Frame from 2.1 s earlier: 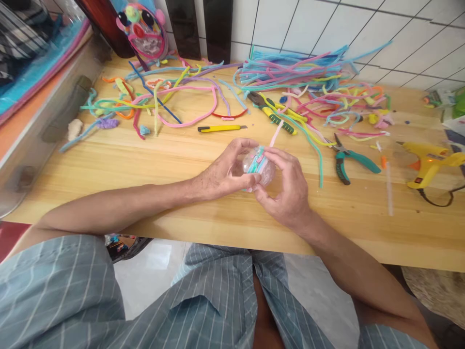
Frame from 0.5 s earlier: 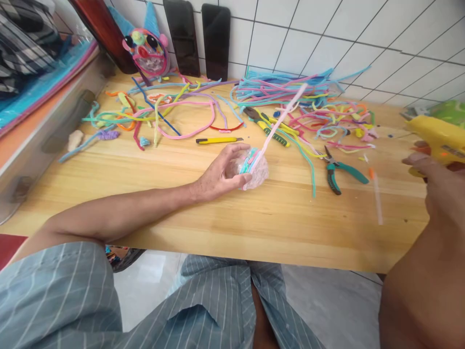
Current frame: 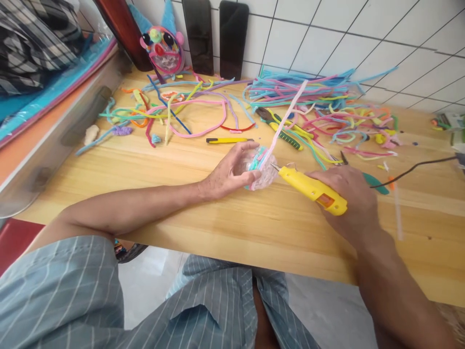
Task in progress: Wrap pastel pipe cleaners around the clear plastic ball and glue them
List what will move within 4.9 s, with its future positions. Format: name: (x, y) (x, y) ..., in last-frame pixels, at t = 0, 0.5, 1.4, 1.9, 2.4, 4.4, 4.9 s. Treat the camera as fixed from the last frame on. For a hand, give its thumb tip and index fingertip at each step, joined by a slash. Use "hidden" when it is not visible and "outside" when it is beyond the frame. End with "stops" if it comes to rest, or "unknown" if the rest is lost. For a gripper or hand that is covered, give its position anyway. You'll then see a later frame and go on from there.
yellow hot glue gun: (314, 190) (305, 198) (306, 196) (306, 196) (306, 194) hidden (311, 198)
long pale pink pipe cleaners: (283, 122) (291, 121) stops
right hand: (312, 184)/(302, 175) (305, 194)/(292, 183) (308, 190)/(296, 185) (304, 191)/(295, 187) (302, 191)/(295, 186) unknown

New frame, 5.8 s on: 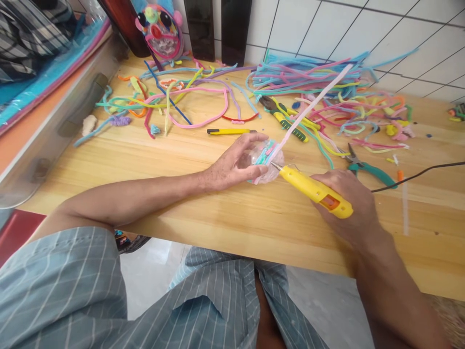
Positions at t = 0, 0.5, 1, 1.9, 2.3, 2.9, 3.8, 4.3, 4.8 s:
yellow hot glue gun: (317, 191) (316, 192) (313, 192) (316, 193) (313, 191) (309, 193) (306, 193) (306, 193) (315, 192)
long pale pink pipe cleaners: (307, 111) (304, 110) (303, 109) (300, 109) stops
right hand: (312, 186)/(307, 195) (310, 188)/(313, 202) (309, 188)/(303, 194) (309, 189)/(305, 196) (308, 188)/(301, 187) (303, 191)/(297, 185) (307, 191)/(298, 183) (307, 190)/(299, 183) (309, 188)/(305, 191)

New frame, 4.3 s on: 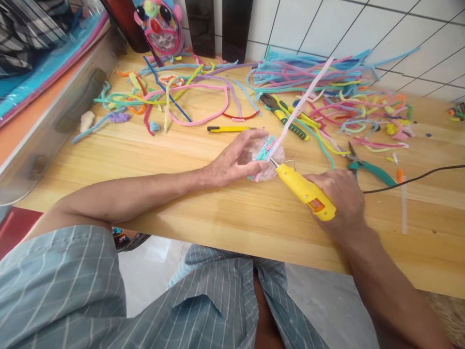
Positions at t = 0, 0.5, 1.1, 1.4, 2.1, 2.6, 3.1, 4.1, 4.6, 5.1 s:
yellow hot glue gun: (307, 191) (316, 190) (313, 189) (314, 192) (313, 189) (313, 191) stops
right hand: (307, 188)/(300, 181) (310, 186)/(305, 190) (309, 185)/(303, 186) (307, 189)/(307, 195) (308, 186)/(305, 190) (307, 187)/(303, 192) (306, 187)/(306, 193) (308, 187)/(303, 189) stops

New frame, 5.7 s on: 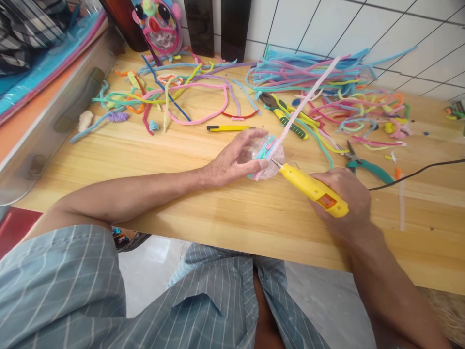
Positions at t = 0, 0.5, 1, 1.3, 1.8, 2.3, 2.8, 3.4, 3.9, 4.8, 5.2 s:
yellow hot glue gun: (315, 189) (315, 190) (315, 189) (318, 190) (315, 187) (315, 187) (316, 186) (318, 186) (320, 185) (394, 177) (435, 173)
long pale pink pipe cleaners: (301, 105) (301, 105) (302, 104) (301, 105) (303, 106) (304, 105) (305, 105) (302, 104) (303, 103) (313, 110) (314, 107)
left hand: (267, 167)/(268, 135) (266, 166)/(267, 135) (266, 167)/(267, 135) (266, 167)/(267, 135) (266, 168)/(267, 135) (266, 168)/(267, 135) (266, 170)/(268, 137) (266, 170)/(268, 136) (267, 172)/(268, 137) (266, 175)/(270, 140) (269, 179)/(273, 142)

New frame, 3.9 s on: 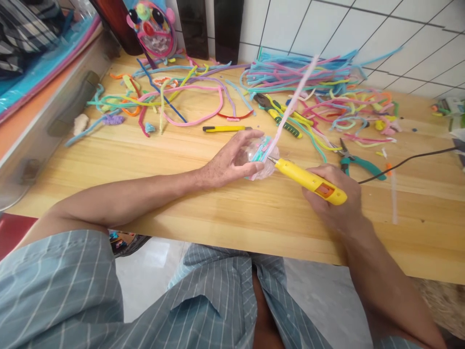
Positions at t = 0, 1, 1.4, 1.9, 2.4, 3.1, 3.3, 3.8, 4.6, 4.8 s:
yellow hot glue gun: (312, 181) (386, 171) (422, 166) stops
long pale pink pipe cleaners: (293, 103) (302, 109) (303, 106) (357, 141) (353, 110) (359, 111) (360, 118) (362, 130) (359, 120) (359, 120)
left hand: (261, 170)/(261, 137) (261, 174)/(263, 140) (263, 177)/(266, 141) (266, 176)/(268, 140) (263, 178)/(270, 142) stops

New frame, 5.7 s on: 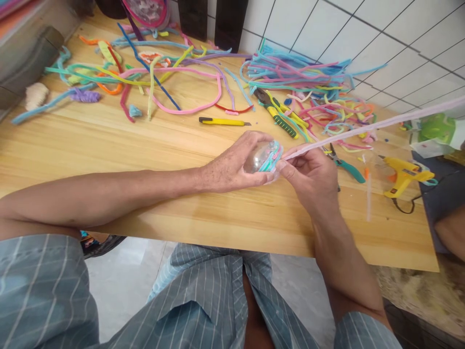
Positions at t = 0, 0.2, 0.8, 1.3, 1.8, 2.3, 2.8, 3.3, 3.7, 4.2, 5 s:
long pale pink pipe cleaners: (367, 127) (368, 115) (340, 125) (332, 122) (321, 103) (305, 95) (304, 96) (303, 92) (302, 91) (302, 96) (303, 92)
left hand: (269, 180)/(276, 144) (271, 178)/(275, 144) (269, 178)/(274, 147) (270, 172)/(271, 147) (274, 157)/(262, 138) (269, 155)/(258, 134) (266, 158)/(257, 134) (269, 155)/(256, 134) (270, 154)/(255, 135) (269, 161)/(256, 137) (268, 161)/(254, 136)
right hand: (272, 161)/(281, 158) (271, 160)/(281, 157) (273, 156)/(282, 156) (270, 157)/(280, 154) (271, 158)/(285, 142) (258, 165)/(273, 142) (257, 169)/(271, 144) (254, 169)/(270, 142) (256, 170)/(270, 141) (258, 172)/(272, 147) (258, 172)/(270, 146)

